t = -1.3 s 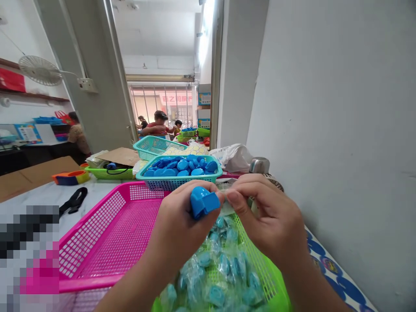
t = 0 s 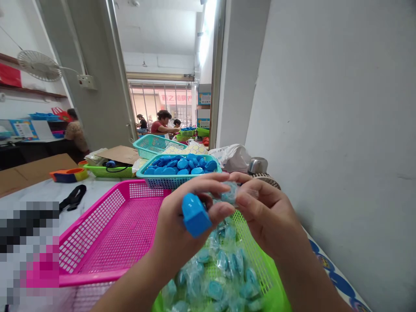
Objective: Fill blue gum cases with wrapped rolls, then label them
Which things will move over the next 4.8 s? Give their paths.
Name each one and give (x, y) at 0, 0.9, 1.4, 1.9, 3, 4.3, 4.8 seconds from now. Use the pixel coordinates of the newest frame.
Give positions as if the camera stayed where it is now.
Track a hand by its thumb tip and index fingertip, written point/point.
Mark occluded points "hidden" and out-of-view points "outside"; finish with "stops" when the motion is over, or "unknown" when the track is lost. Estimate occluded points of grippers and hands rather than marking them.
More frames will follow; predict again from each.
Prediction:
round blue gum case: (196, 214) (194, 194) (195, 191) (194, 195) (207, 205) (224, 198) (228, 203)
wrapped teal gum roll: (228, 192) (212, 199) (211, 201) (210, 202) hidden hidden hidden
left hand: (233, 205)/(228, 193) (189, 197)/(204, 186) (195, 189)/(204, 182) (178, 197)/(205, 181) (218, 204)/(198, 197) (236, 218)/(223, 189) (231, 205)/(229, 197)
right hand: (236, 195)/(241, 202) (219, 206)/(216, 206) (226, 211)/(204, 212) (224, 212)/(205, 213) (228, 215)/(219, 193) (243, 196)/(239, 189) (234, 192)/(236, 181)

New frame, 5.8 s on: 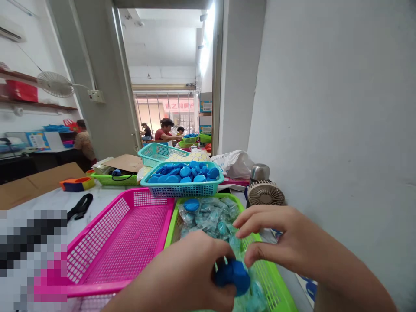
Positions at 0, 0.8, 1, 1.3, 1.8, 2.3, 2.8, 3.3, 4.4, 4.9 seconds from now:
left hand: (228, 297)/(224, 285) (194, 201)/(191, 195) (197, 209)/(196, 200) (201, 201)/(200, 193) (215, 169)/(211, 163) (209, 175)/(205, 167) (94, 299)/(110, 285) outside unknown

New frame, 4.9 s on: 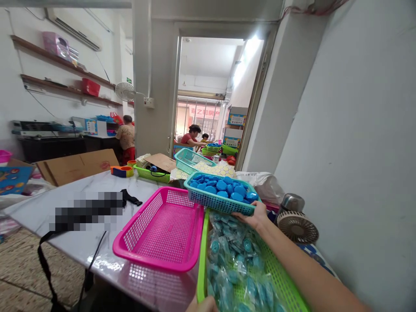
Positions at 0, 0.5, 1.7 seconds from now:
green basket of wrapped rolls: hidden (248, 271) (236, 278)

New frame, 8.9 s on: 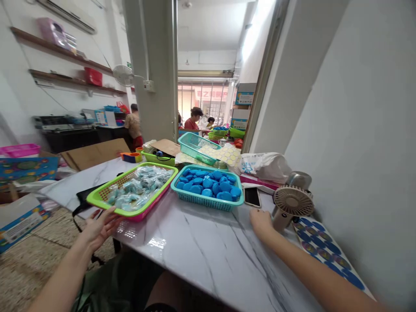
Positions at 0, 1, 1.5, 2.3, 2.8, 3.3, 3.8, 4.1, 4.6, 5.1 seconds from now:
round blue gum case: hidden hidden hidden hidden hidden hidden hidden hidden (232, 259) (243, 260)
round blue gum case: hidden hidden hidden hidden hidden hidden hidden hidden (251, 270) (263, 271)
round blue gum case: hidden hidden hidden hidden hidden hidden (224, 182) (223, 166) (262, 267) (277, 279)
right hand: (246, 219)/(249, 212) (129, 193)/(131, 179) (206, 230)/(204, 210) (302, 263)/(296, 254) (242, 211)/(243, 207) (244, 211)/(244, 207) (242, 213)/(242, 208) (245, 211)/(245, 207) (279, 239)/(273, 233) (271, 274)/(274, 251)

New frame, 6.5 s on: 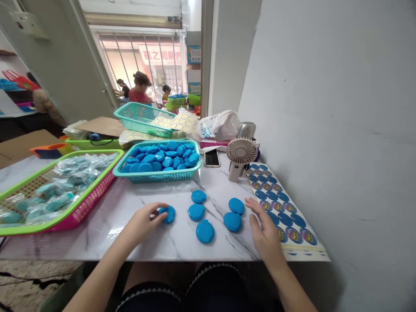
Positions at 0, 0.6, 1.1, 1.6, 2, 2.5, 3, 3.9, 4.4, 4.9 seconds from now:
round blue gum case: (199, 197) (199, 197) (199, 197) (199, 197) (199, 197) (197, 196) (166, 224) (169, 233) (165, 233) (165, 233)
round blue gum case: (196, 211) (196, 211) (196, 211) (191, 216) (195, 227) (190, 232) stops
round blue gum case: (233, 222) (233, 227) (240, 227) stops
round blue gum case: (237, 206) (251, 222) (254, 224) stops
round blue gum case: (167, 214) (166, 215) (166, 215) (166, 215) (166, 215) (167, 215) (147, 229) (150, 236) (144, 235) (144, 235)
left hand: (169, 210)/(170, 207) (234, 234)/(232, 231) (239, 234)/(237, 224) (189, 221)/(189, 222) (191, 233)/(201, 226) (164, 218)/(178, 212) (142, 234)/(156, 227) (148, 238)/(160, 226) (147, 167)/(148, 158) (157, 163)/(154, 158)
right hand: (249, 214)/(239, 203) (260, 223)/(243, 213) (262, 226)/(248, 215) (205, 241)/(207, 242) (221, 232)/(210, 231) (196, 203)/(196, 195) (159, 233)/(155, 218) (167, 239)/(162, 232) (174, 232)/(168, 219) (211, 255)/(197, 257)

